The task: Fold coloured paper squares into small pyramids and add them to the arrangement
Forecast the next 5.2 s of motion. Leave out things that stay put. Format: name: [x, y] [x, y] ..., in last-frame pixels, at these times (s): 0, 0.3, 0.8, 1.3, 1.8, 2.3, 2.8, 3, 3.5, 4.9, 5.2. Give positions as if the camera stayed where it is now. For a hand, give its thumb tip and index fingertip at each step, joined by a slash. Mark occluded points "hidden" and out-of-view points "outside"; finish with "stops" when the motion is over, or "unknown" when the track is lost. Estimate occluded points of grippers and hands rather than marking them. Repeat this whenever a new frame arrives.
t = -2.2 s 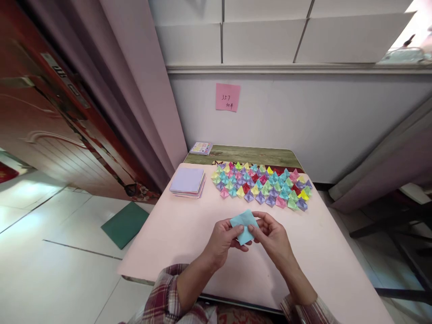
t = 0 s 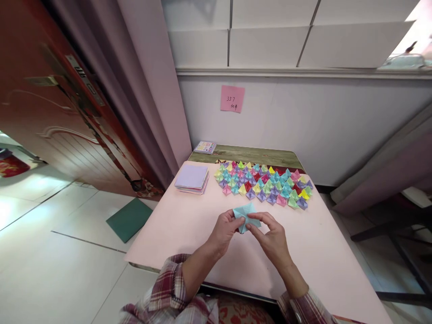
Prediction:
light blue origami paper: [246, 217] [246, 219] [248, 221] [250, 226] [247, 231] [250, 226] [251, 227] [250, 227] [247, 221] [242, 222] [246, 223]
left hand: [248, 218]/[248, 215] [248, 223]/[242, 199] [247, 223]/[247, 214] [248, 224]/[248, 226] [248, 217]/[247, 222] [248, 223]/[248, 228] [249, 225]/[249, 230] [249, 224]/[248, 229] [246, 213]/[251, 221] [247, 222]/[247, 224] [245, 221]/[247, 214]
right hand: [249, 224]/[249, 217] [250, 225]/[249, 215] [252, 227]/[252, 214] [253, 225]/[253, 223] [251, 226]/[253, 232] [256, 221]/[254, 231] [256, 224]/[252, 232] [253, 227]/[250, 225] [250, 222]/[251, 228] [250, 224]/[247, 226] [252, 223]/[250, 222]

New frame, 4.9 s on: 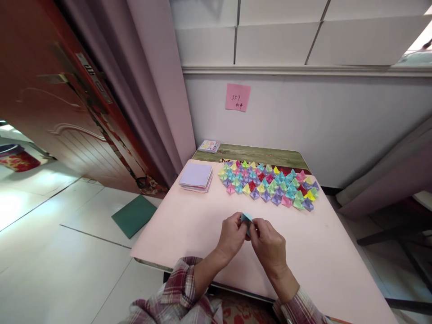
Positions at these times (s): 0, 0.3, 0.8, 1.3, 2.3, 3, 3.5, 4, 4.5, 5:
left hand: [251, 222]/[251, 223] [250, 220]/[252, 214] [250, 224]/[253, 216] [253, 230]/[252, 224] [254, 219]/[252, 216] [256, 220]/[254, 220] [246, 211]/[243, 214] [245, 213]/[244, 217] [252, 219]/[248, 223] [254, 223]/[250, 220]
right hand: [254, 224]/[252, 226] [257, 223]/[255, 222] [259, 228]/[253, 223] [258, 231]/[258, 225] [258, 222]/[257, 218] [259, 223]/[257, 222] [253, 225]/[253, 225] [251, 227]/[251, 228] [255, 222]/[256, 228] [255, 223]/[255, 225]

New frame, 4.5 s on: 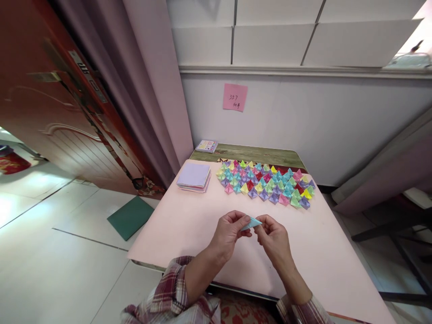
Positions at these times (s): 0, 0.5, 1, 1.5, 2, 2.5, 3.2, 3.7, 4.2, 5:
right hand: [254, 220]/[255, 226] [254, 221]/[254, 224] [255, 221]/[256, 229] [257, 218]/[255, 227] [257, 219]/[254, 225] [258, 218]/[256, 222] [254, 221]/[252, 225] [252, 223]/[252, 225] [254, 226]/[249, 225] [252, 227]/[249, 217]

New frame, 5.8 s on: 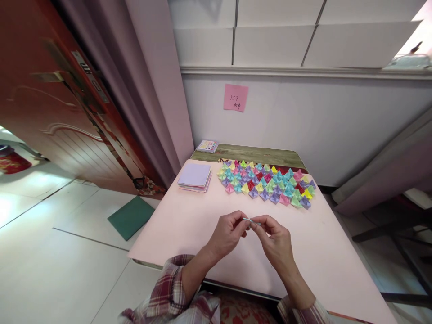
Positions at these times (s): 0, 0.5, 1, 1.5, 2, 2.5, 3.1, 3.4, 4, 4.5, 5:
light blue origami paper: [250, 221] [249, 226] [246, 223] [235, 230] [236, 231] [240, 234] [242, 232] [242, 232] [240, 232] [241, 232] [217, 195]
left hand: [251, 222]/[251, 228] [246, 220]/[243, 229] [245, 214]/[245, 218] [225, 219]/[226, 219] [232, 230]/[234, 232] [235, 233]/[241, 232] [236, 234]/[238, 234] [233, 232]/[238, 232] [235, 230]/[238, 230] [237, 230]/[239, 232] [215, 198]/[216, 200]
right hand: [252, 224]/[251, 224] [245, 231]/[245, 218] [253, 221]/[248, 217] [255, 225]/[253, 225] [240, 226]/[239, 229] [248, 231]/[247, 235] [251, 232]/[249, 232] [252, 233]/[247, 232] [247, 234]/[244, 233] [246, 233]/[244, 233] [270, 230]/[269, 230]

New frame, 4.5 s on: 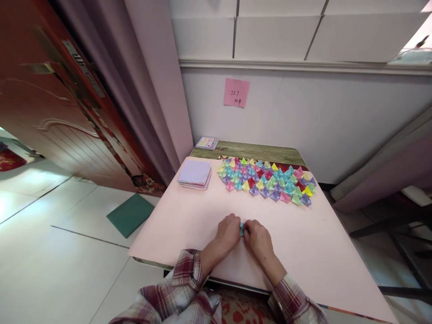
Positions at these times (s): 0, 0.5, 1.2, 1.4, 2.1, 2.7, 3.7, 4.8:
light blue origami paper: [242, 229] [217, 192] [221, 187] stops
lavender origami paper: [194, 173] [194, 173] [194, 173] [194, 173] [194, 173] [193, 174] [233, 190] [253, 216]
left hand: [238, 228]/[240, 230] [215, 195]/[216, 197] [217, 191]/[218, 185] [217, 192]/[218, 184] [204, 189]/[199, 178] [201, 186]/[199, 180] [233, 202]/[239, 200] [238, 221]/[245, 217]
right hand: [247, 230]/[244, 231] [271, 228]/[270, 227] [271, 228]/[269, 228] [271, 228]/[269, 228] [270, 229]/[269, 228] [270, 228]/[268, 228] [270, 227]/[268, 226] [271, 231]/[262, 226]

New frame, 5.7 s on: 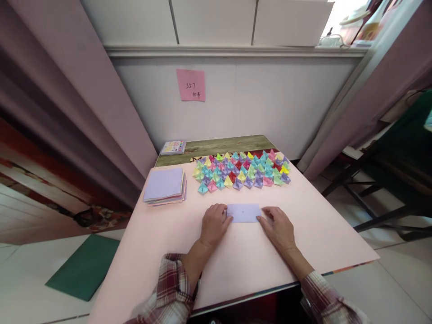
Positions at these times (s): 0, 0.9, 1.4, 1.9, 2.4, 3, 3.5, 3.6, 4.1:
lavender origami paper: [243, 213] [241, 205] [229, 210] [231, 210] [228, 207] [227, 205] [231, 205] [233, 207] [241, 218]
left hand: [230, 217]/[228, 212] [231, 217]/[232, 218] [233, 212]/[235, 212] [236, 213]/[236, 215] [231, 209]/[231, 212] [229, 207]/[234, 214] [232, 211]/[235, 211] [233, 213]/[235, 213] [237, 220]/[235, 222]
right hand: [261, 216]/[263, 213] [249, 207]/[252, 207] [242, 212]/[242, 204] [243, 218]/[246, 205] [249, 213]/[248, 203] [243, 215]/[244, 215] [239, 216]/[244, 205] [239, 217]/[241, 209] [248, 212]/[248, 217]

